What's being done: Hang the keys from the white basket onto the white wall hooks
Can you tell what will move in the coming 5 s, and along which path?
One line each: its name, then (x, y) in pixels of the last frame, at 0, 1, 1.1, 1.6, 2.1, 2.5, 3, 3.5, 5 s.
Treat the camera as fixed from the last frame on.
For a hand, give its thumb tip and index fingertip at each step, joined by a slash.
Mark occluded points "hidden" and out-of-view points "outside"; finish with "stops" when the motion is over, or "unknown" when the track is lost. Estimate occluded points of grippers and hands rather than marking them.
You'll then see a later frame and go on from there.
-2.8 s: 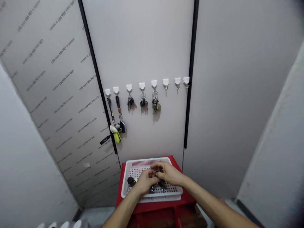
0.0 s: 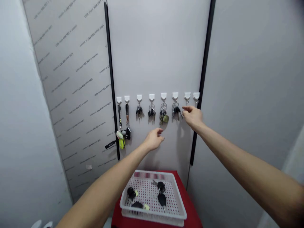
keys with large black heads: (161, 193) (160, 193) (161, 195) (158, 190) (156, 183) (159, 168) (190, 128) (190, 104) (187, 110)
black car key with fob: (138, 205) (138, 205) (138, 205) (138, 205) (138, 205) (138, 205) (138, 205) (138, 205) (153, 179)
left hand: (163, 138)/(163, 131) (136, 195)/(142, 195) (140, 192)/(145, 190) (154, 198)/(157, 188) (160, 183)/(162, 179) (163, 171)/(162, 168) (188, 133)/(187, 125) (191, 112)/(191, 103) (150, 180)/(149, 184)
right hand: (183, 110)/(180, 109) (160, 196)/(157, 188) (162, 194)/(158, 186) (164, 196)/(160, 191) (158, 176)/(156, 175) (162, 164)/(161, 162) (191, 120)/(188, 120) (192, 100)/(189, 99) (155, 181)/(154, 178)

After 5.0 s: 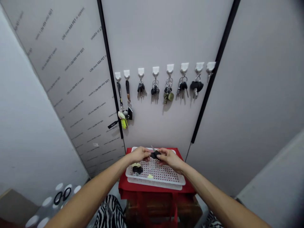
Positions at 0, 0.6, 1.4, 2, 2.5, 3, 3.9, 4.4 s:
black car key with fob: (155, 155) (165, 133) (196, 112) (213, 79) (214, 77) (208, 87) stops
left hand: (152, 155)/(152, 159) (164, 130)/(165, 134) (203, 96)/(204, 98) (206, 85)/(212, 80) (182, 101)/(186, 98) (162, 125)/(161, 121) (131, 91)/(127, 81) (130, 102)/(126, 99)
right hand: (157, 156)/(156, 153) (168, 137)/(165, 133) (209, 103)/(205, 107) (223, 66)/(221, 71) (223, 65)/(223, 68) (199, 108)/(202, 112) unknown

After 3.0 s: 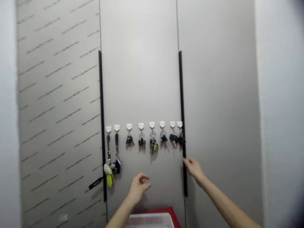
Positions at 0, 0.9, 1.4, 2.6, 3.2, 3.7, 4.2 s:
black fob with black and brown strap: (117, 157) (117, 157) (118, 156) (144, 226) outside stops
black keys with metal clip: (129, 140) (129, 140) (129, 140) (129, 140) (129, 136) (138, 151) hidden
bunch of black and silver keys: (142, 141) (142, 141) (142, 141) (142, 172) (161, 226) (161, 226) hidden
key bunch with green charm: (153, 145) (153, 145) (153, 145) (153, 145) (151, 141) (147, 150) outside
left hand: (150, 185)/(149, 178) (121, 155)/(117, 142) (118, 156)/(114, 152) (140, 226)/(144, 216) (133, 139)/(130, 136) (141, 150)/(142, 149) (168, 146)/(161, 139)

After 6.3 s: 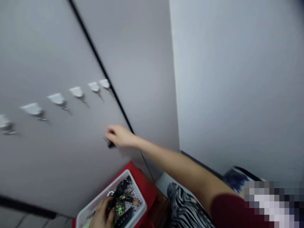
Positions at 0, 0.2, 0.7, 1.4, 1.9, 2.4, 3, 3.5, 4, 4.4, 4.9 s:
black car key with fob: (110, 142) (116, 183) hidden hidden hidden hidden hidden hidden hidden hidden hidden
right hand: (105, 135)/(107, 140) (117, 177)/(118, 181) (42, 123)/(53, 146) (79, 192)/(89, 191) (108, 196)/(106, 196) (98, 211)/(99, 209) outside/(87, 215) (94, 217)/(89, 213) (73, 207)/(75, 200) (42, 192)/(53, 181) outside

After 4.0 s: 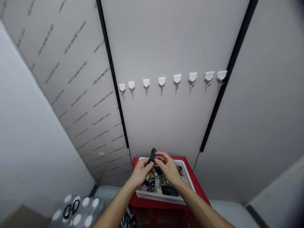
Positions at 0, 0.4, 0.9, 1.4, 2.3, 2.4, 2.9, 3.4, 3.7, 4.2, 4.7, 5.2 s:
lanyard keychain with neon yellow tag: (151, 170) (145, 163) (128, 136) (123, 131) (127, 129) stops
black fob with black and brown strap: (170, 191) (170, 191) hidden hidden hidden (168, 189) (166, 185) (154, 164) (160, 176) (153, 157) (134, 116) (135, 113)
left hand: (155, 164)/(156, 167) (151, 150)/(148, 145) (127, 116)/(125, 114) (125, 111)/(124, 109) (161, 189)/(165, 184) (163, 192)/(166, 185) (164, 189)/(168, 182) (146, 164)/(147, 162) (158, 174)/(160, 165) (155, 154)/(157, 152) (133, 109)/(135, 111) (135, 105)/(136, 109)
right hand: (156, 160)/(155, 156) (150, 137)/(151, 134) (123, 103)/(126, 101) (122, 100)/(123, 99) (172, 184)/(168, 180) (175, 191)/(172, 186) (169, 189)/(170, 187) (167, 169)/(165, 168) (162, 169)/(158, 165) (151, 142)/(152, 138) (128, 98)/(130, 96) (129, 94)/(129, 93)

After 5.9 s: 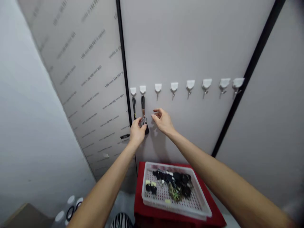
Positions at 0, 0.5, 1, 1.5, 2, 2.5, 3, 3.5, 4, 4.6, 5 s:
black keys with metal clip: hidden hidden (163, 182) (165, 183) (159, 179) (158, 170) (154, 120) (156, 115) stops
left hand: (146, 126)/(144, 120) (167, 183)/(168, 173) (163, 182)/(166, 181) (166, 187)/(168, 184) (163, 169)/(162, 166) (162, 160)/(162, 157) (158, 105)/(160, 107) (158, 99)/(159, 101) (154, 175)/(157, 172) (161, 180)/(160, 183) (169, 179)/(169, 182)
right hand: (153, 117)/(152, 114) (179, 183)/(175, 173) (179, 183)/(173, 179) (172, 185)/(169, 186) (166, 172)/(167, 183) (165, 156)/(165, 155) (159, 103)/(158, 102) (161, 98)/(159, 97) (175, 178)/(172, 177) (174, 188)/(172, 184) (172, 185)/(168, 179)

